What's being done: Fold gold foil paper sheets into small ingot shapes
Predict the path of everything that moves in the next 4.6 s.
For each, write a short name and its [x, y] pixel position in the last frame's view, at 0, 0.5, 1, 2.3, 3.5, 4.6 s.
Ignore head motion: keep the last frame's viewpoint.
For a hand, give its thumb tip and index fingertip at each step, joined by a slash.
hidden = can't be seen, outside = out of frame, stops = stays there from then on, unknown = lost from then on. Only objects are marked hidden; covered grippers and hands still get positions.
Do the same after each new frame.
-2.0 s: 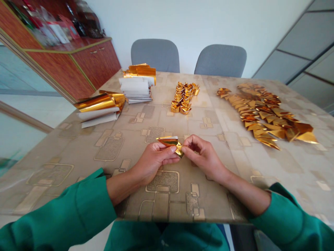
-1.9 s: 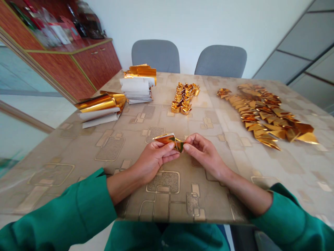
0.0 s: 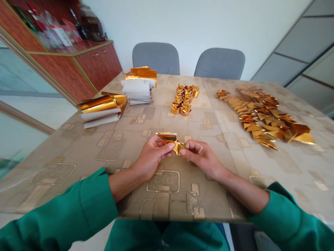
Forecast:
gold foil paper piece: [172, 141] [173, 140] [174, 140] [180, 141] [177, 146] [177, 146]
left hand: [177, 144]/[171, 140] [177, 144]/[163, 147] [177, 144]/[164, 148] [175, 148]/[181, 143] [174, 144]/[171, 143] [178, 150]/[174, 148]
right hand: [180, 149]/[188, 157] [181, 147]/[186, 157] [181, 148]/[189, 155] [182, 147]/[190, 156] [188, 147]/[181, 139] [183, 161]/[181, 159]

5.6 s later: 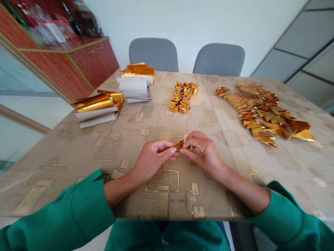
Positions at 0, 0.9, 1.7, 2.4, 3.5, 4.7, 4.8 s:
left hand: [179, 150]/[179, 151] [182, 152]/[180, 149] [182, 153]/[178, 151] [181, 151]/[180, 148] [183, 153]/[186, 151] [180, 151]/[178, 147] [182, 152]/[180, 148]
right hand: [181, 149]/[184, 152] [185, 148]/[187, 150] [182, 148]/[183, 147] [188, 147]/[186, 141] [186, 151]/[188, 154] stops

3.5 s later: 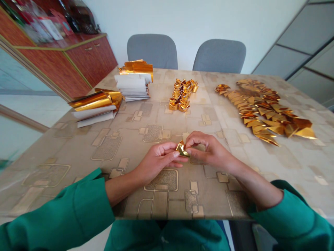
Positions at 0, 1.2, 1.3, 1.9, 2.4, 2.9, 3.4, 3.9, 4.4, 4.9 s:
gold foil paper piece: [182, 149] [177, 145] [179, 146] [179, 148] [179, 146] [180, 147] [178, 142] [178, 143] [179, 144] [180, 145]
left hand: [183, 152]/[185, 150] [180, 150]/[178, 146] [181, 151]/[179, 147] [182, 153]/[183, 150] [182, 151]/[186, 149] [183, 154]/[182, 153] [177, 144]/[173, 145] [177, 146]/[175, 146] [179, 147]/[180, 142] [179, 148]/[181, 145]
right hand: [185, 150]/[187, 153] [182, 149]/[187, 149] stops

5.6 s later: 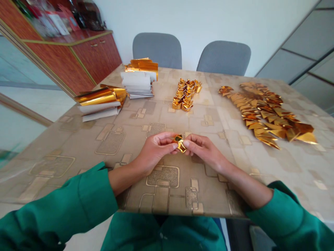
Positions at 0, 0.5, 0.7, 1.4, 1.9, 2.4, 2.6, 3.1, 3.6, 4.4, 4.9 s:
gold foil paper piece: [180, 143] [178, 141] [179, 142] [180, 139] [181, 136] [181, 137] [182, 138] [179, 140] [180, 143] [184, 138] [183, 141]
left hand: [181, 145]/[179, 136] [178, 144]/[177, 133] [179, 144]/[178, 133] [182, 144]/[178, 147] [182, 144]/[179, 148] [183, 146]/[181, 149] [180, 140]/[178, 139] [181, 147]/[174, 146] [182, 143]/[177, 148] [180, 141]/[176, 142] [180, 141]/[176, 142]
right hand: [181, 145]/[186, 151] [180, 148]/[186, 153] [182, 144]/[189, 152] [182, 143]/[187, 148] [184, 141]/[185, 146] [184, 140]/[187, 147] [184, 140]/[188, 147] [184, 140]/[189, 146] [184, 143]/[189, 147] [184, 143]/[188, 143] [181, 146]/[187, 148]

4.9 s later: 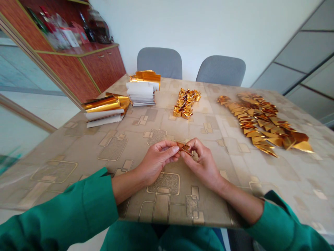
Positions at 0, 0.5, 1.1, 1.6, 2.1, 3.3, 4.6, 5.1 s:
gold foil paper piece: [184, 148] [185, 151] [186, 159] stops
left hand: [181, 148]/[177, 149] [182, 150]/[179, 152] [183, 157]/[178, 156] [182, 158]/[180, 158] [182, 158]/[179, 157] [181, 156]/[178, 157] [182, 154]/[183, 149] [183, 156]/[183, 149]
right hand: [182, 153]/[187, 155] [191, 143]/[184, 152] [187, 154]/[189, 164] [186, 156]/[190, 164] [186, 157]/[188, 164] [190, 154]/[192, 159] [189, 151]/[198, 161] [189, 152]/[197, 163]

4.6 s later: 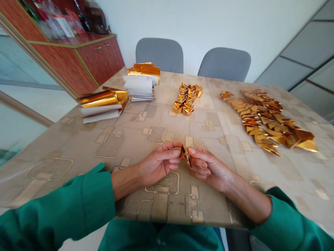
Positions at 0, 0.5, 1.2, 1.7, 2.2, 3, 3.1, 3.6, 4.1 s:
right hand: [189, 149]/[198, 160] [189, 151]/[198, 162] [187, 150]/[195, 160] [185, 151]/[194, 163] [184, 150]/[194, 163] [184, 151]/[193, 164] [185, 151]/[192, 163] [187, 149]/[192, 161] [183, 156]/[184, 159]

